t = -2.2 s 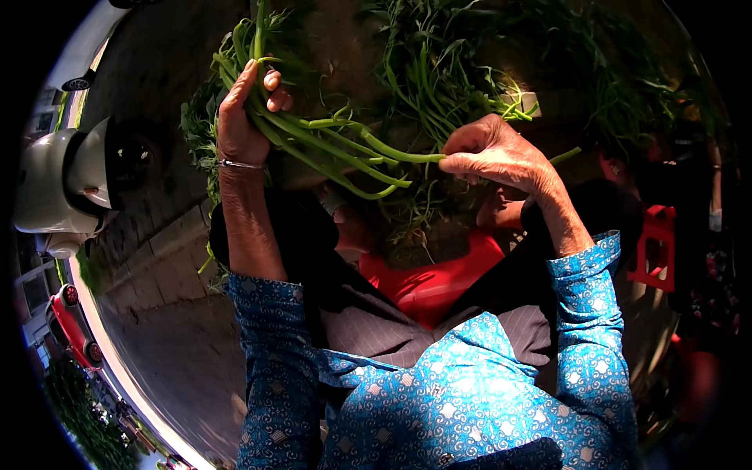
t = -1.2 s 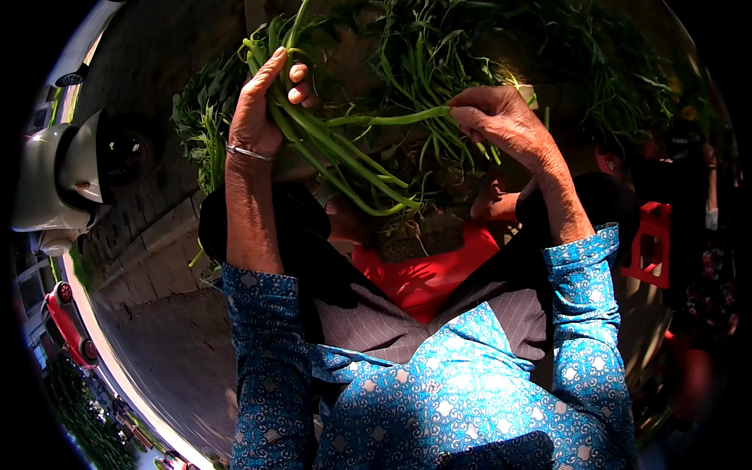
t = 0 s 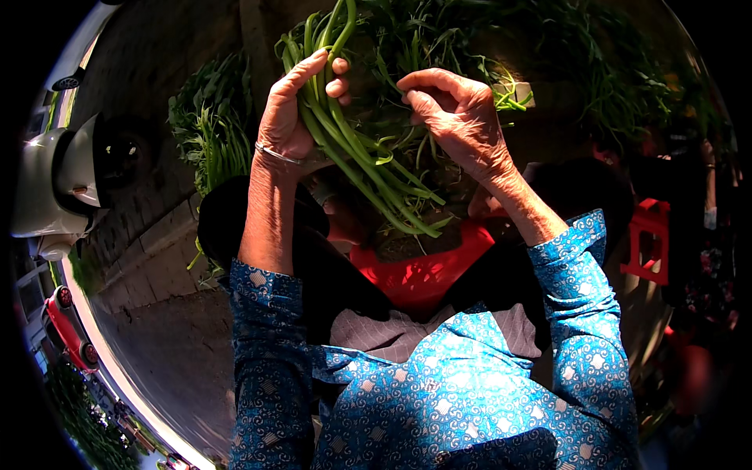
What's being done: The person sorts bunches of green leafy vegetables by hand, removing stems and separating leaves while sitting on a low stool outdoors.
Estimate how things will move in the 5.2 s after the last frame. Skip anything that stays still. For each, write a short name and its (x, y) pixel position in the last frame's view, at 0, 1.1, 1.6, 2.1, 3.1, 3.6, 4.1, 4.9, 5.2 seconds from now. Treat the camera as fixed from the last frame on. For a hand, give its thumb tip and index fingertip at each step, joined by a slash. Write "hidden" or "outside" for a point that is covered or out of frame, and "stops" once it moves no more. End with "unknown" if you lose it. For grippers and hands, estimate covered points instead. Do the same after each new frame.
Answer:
bunch of water spinach stems: (323, 112) (351, 113) (385, 104) (392, 104) (420, 109) (318, 112) (284, 106) (294, 118) (299, 123)
left hand: (317, 54)/(335, 56) (356, 70)/(368, 73) (402, 103)/(406, 97) (416, 117)/(418, 110) (438, 141)/(431, 140) (308, 52)/(323, 55) (250, 50)/(257, 56) (271, 53)/(299, 45) (281, 54)/(308, 52)
right hand: (412, 96)/(407, 86) (405, 114)/(409, 124) (442, 67)/(434, 70) (433, 74)/(423, 86) (423, 78)/(420, 83) (470, 61)/(456, 67) (432, 117)/(426, 124) (409, 104)/(396, 99) (405, 128)/(386, 115)

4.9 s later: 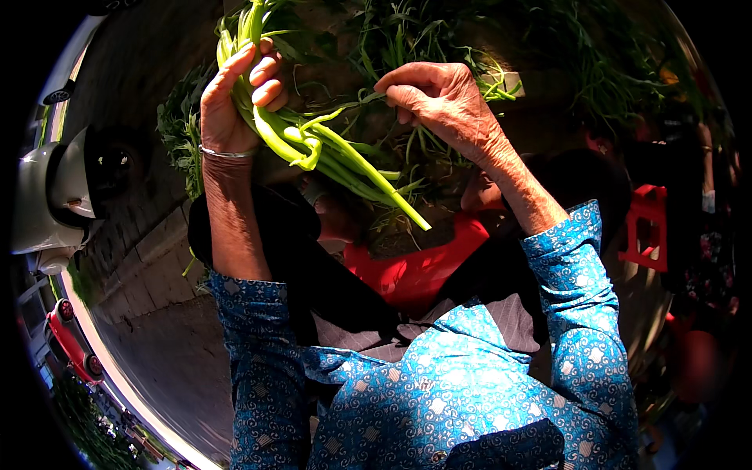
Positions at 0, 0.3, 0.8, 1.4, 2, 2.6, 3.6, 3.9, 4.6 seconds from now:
bunch of water spinach stems: (273, 117) (277, 122) (355, 100) (347, 124) (303, 131) (274, 123) (383, 133) (389, 135) (407, 126)
bunch of water spinach stems: hidden hidden hidden (416, 76) (490, 64) (480, 68) (529, 44) (531, 44) (539, 46)
left hand: (245, 51)/(275, 40) (254, 51)/(282, 47) (367, 85)/(381, 75) (366, 73)/(391, 75) (284, 53)/(310, 57) (230, 56)/(254, 52) (421, 144)/(428, 148) (430, 152)/(429, 152) (429, 158)/(429, 159)
right hand: (395, 95)/(381, 91) (393, 121)/(371, 108) (368, 101)/(357, 96) (413, 76)/(399, 75) (490, 22)/(469, 22) (462, 40)/(442, 48) outside/(526, 1) outside/(529, 4) (537, 3)/(527, 7)

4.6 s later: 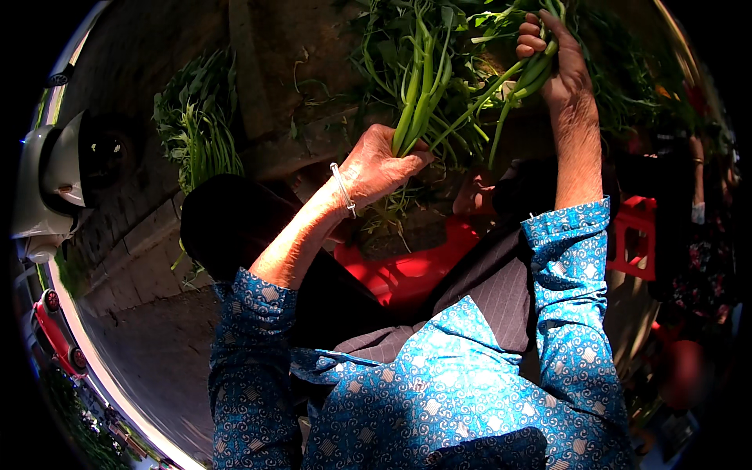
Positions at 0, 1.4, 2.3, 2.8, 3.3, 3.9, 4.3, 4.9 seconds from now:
bunch of water spinach stems: (409, 127) (366, 116) (375, 126) (353, 116) (365, 109) (371, 103) (379, 105) (393, 109)
bunch of water spinach stems: (541, 56) (542, 54) (545, 63) (515, 75) (487, 74) (445, 77) (442, 73) (451, 75)
left hand: (430, 159)/(429, 161) (399, 118)/(399, 127) (401, 131)/(395, 145) (381, 99)/(385, 119) (393, 97)/(396, 117) (400, 96)/(405, 114) (414, 109)/(412, 121) (420, 126)/(426, 129)
right hand: (542, 15)/(532, 19) (554, 12)/(546, 22) (551, 18)/(542, 29) (507, 27)/(499, 44) (481, 42)/(474, 62) (424, 72)/(419, 89) (416, 73)/(424, 92) (419, 71)/(430, 87)

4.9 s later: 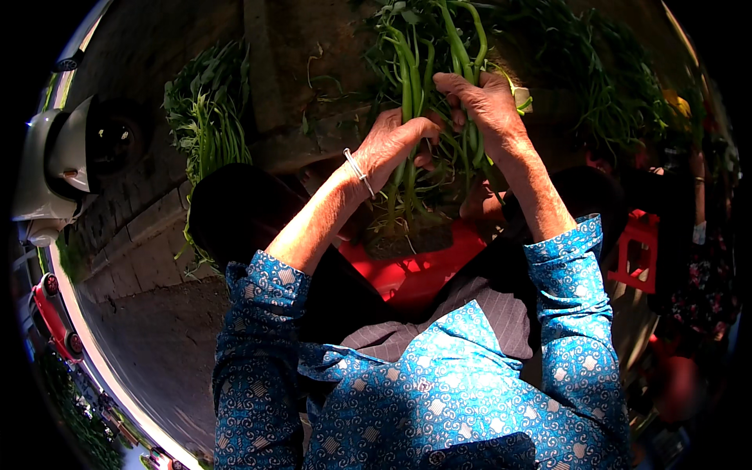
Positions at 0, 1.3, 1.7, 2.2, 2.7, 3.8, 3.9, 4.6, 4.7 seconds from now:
bunch of water spinach stems: (411, 112) (403, 138) (392, 139) (352, 130) (317, 119) (285, 100) stops
bunch of water spinach stems: (470, 82) (467, 78) (470, 87) (483, 86) (500, 82) (433, 124) (432, 126) (416, 158) (416, 159)
left hand: (437, 130)/(442, 133) (406, 102)/(421, 110) (403, 106)/(409, 115) (339, 54)/(356, 65) (281, 37)/(304, 44) (215, 41)/(222, 48) (215, 41)/(221, 48) (212, 32)/(226, 34) (208, 32)/(224, 32)
right hand: (439, 76)/(449, 92) (441, 81)/(445, 92) (445, 83)/(456, 95) (456, 73)/(462, 83) (486, 56)/(477, 61) (433, 151)/(439, 156) (432, 155)/(440, 160) (424, 188)/(440, 186) (422, 187)/(440, 186)

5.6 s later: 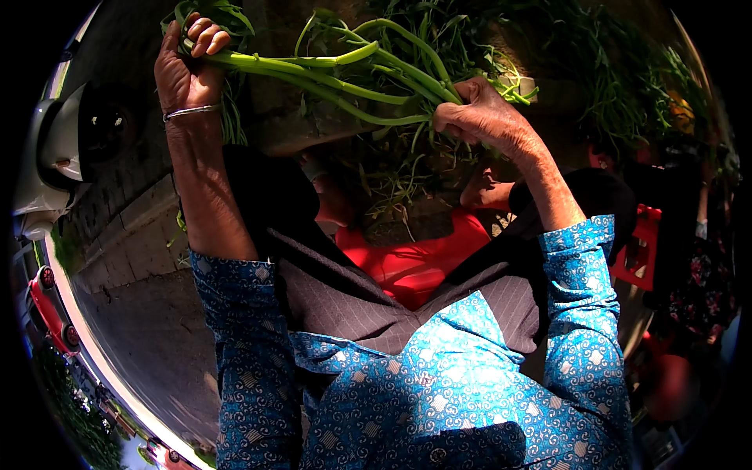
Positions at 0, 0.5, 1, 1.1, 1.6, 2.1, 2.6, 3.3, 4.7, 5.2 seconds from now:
bunch of water spinach stems: (276, 68) (278, 68) (282, 71) (284, 71) (280, 69) (267, 56) (261, 66) (283, 74) (407, 95) (407, 98)
bunch of water spinach stems: (444, 94) (437, 106) (425, 124) (426, 124) (426, 124) (465, 64) (501, 64) (486, 67) (449, 94) (444, 100)
left hand: (175, 22)/(192, 16) (183, 13)/(204, 6) (186, 8)/(210, 0) (187, 7)/(210, 1) (182, 10)/(200, 4) (167, 33)/(171, 34) (160, 44)/(168, 45) outside/(290, 9) (429, 82)/(440, 102) (423, 106)/(425, 109)
right hand: (437, 116)/(448, 126) (436, 135)/(449, 139) (427, 154)/(446, 158) (427, 154)/(446, 157) (427, 150)/(440, 153) (449, 80)/(452, 98) (480, 61)/(477, 79) (462, 66)/(462, 86) (451, 75)/(431, 96) (437, 95)/(424, 116)

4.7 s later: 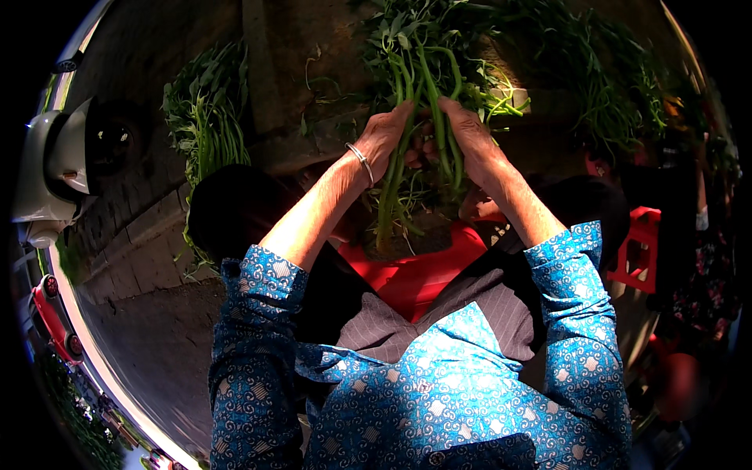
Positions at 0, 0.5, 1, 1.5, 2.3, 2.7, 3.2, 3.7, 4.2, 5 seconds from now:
bunch of water spinach stems: (399, 117) (401, 119) (399, 127) (394, 130) (402, 127) (401, 125) (401, 118) (374, 123) (326, 121) (358, 114)
bunch of water spinach stems: (439, 115) (435, 120) (423, 127) (410, 131) (420, 128) (427, 124) (435, 119) (454, 116) (493, 89) (479, 88)
left hand: (419, 105)/(431, 123) (416, 127)/(418, 129) (416, 120)/(420, 127) (408, 110)/(414, 111) (426, 125)/(423, 117) (419, 124)/(424, 119) (416, 127)/(419, 123) (390, 109)/(387, 110) (326, 68)/(328, 72) (379, 75)/(376, 76)
right hand: (440, 97)/(422, 118) (428, 117)/(417, 136) (421, 129)/(413, 137) (409, 130)/(405, 121) (425, 108)/(419, 120) (427, 112)/(420, 121) (428, 119)/(421, 123) (450, 98)/(443, 105) (499, 70)/(477, 68) (484, 70)/(463, 69)

